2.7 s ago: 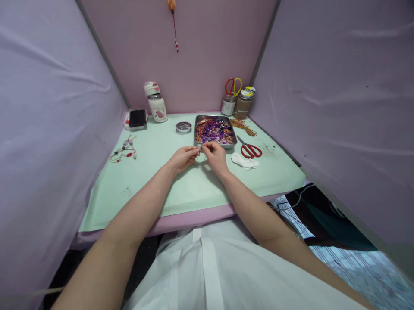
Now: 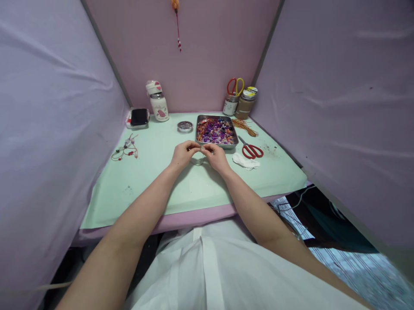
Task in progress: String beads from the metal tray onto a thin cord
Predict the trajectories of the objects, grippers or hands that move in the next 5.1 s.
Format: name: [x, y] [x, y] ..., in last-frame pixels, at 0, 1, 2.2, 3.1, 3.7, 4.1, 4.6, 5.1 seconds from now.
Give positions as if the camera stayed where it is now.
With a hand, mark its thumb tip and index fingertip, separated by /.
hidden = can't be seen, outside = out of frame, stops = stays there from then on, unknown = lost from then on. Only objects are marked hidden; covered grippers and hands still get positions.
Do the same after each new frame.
left hand: [199, 148]/[200, 148] [191, 142]/[191, 143] [197, 173]/[200, 172] [198, 148]/[197, 144] [202, 148]/[199, 149] [203, 149]/[200, 150] [201, 150]/[201, 151] [180, 158]/[182, 156]
right hand: [201, 149]/[200, 148] [198, 156]/[199, 151] [201, 149]/[201, 152] [201, 149]/[201, 151] [199, 151]/[199, 155] [199, 151]/[199, 154] [202, 147]/[202, 149] [209, 142]/[208, 144]

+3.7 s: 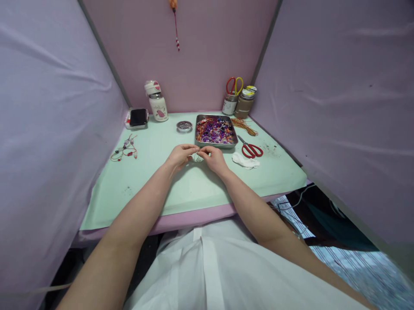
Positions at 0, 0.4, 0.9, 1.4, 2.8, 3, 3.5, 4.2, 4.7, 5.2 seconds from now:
thin cord with beads: [196, 158] [196, 158] [197, 157] [197, 160] [190, 146] [191, 146] [198, 129] [207, 141] [212, 143] [210, 151]
left hand: [201, 148]/[199, 149] [202, 149]/[200, 150] [201, 150]/[201, 151] [180, 158]/[181, 156] [176, 151]/[176, 151] [181, 151]/[179, 151] [170, 130]/[166, 133] [201, 148]/[202, 147] [199, 140]/[209, 149] [192, 157]/[194, 153]
right hand: [198, 151]/[198, 155] [198, 151]/[199, 154] [202, 147]/[201, 148] [208, 142]/[207, 143] [236, 126]/[234, 133] [240, 119]/[238, 126] [242, 111]/[243, 114] [218, 90]/[217, 96] [232, 97]/[233, 102] [230, 127]/[231, 132]

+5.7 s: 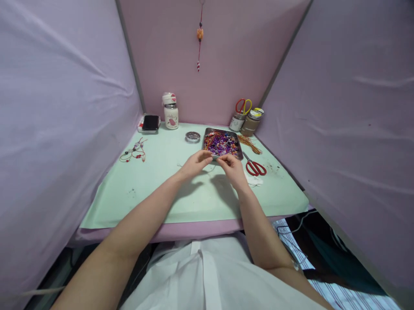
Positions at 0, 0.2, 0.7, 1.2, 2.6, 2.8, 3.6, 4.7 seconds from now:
left hand: [211, 159]/[212, 156] [215, 156]/[214, 161] [213, 163]/[211, 165] stops
right hand: [218, 159]/[218, 161] [213, 161]/[212, 164] [216, 161]/[214, 163] [218, 159]/[215, 160] [239, 147]/[235, 144] unknown

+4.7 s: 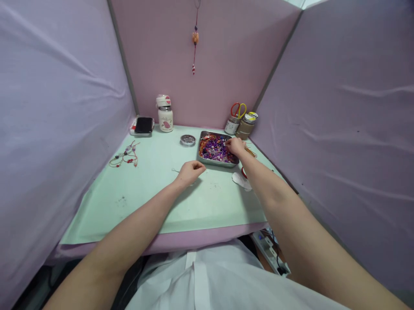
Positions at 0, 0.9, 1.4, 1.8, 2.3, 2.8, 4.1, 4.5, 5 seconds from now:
small red bead: hidden hidden [220, 151] [212, 161] [210, 163] [209, 163] stops
right hand: [228, 145]/[225, 145] [227, 143]/[226, 143] [220, 151]/[220, 149] [213, 161]/[213, 158] [211, 163]/[211, 161] [211, 163]/[211, 162] stops

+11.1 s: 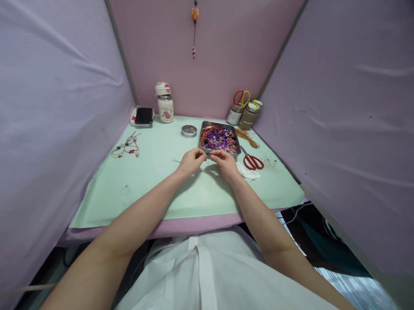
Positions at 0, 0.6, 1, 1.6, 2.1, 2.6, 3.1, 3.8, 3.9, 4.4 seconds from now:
thin cord with beads: [201, 162] [201, 165] [201, 165] [201, 166] [201, 165] [201, 165] [201, 165] [202, 164] [201, 165] [198, 176]

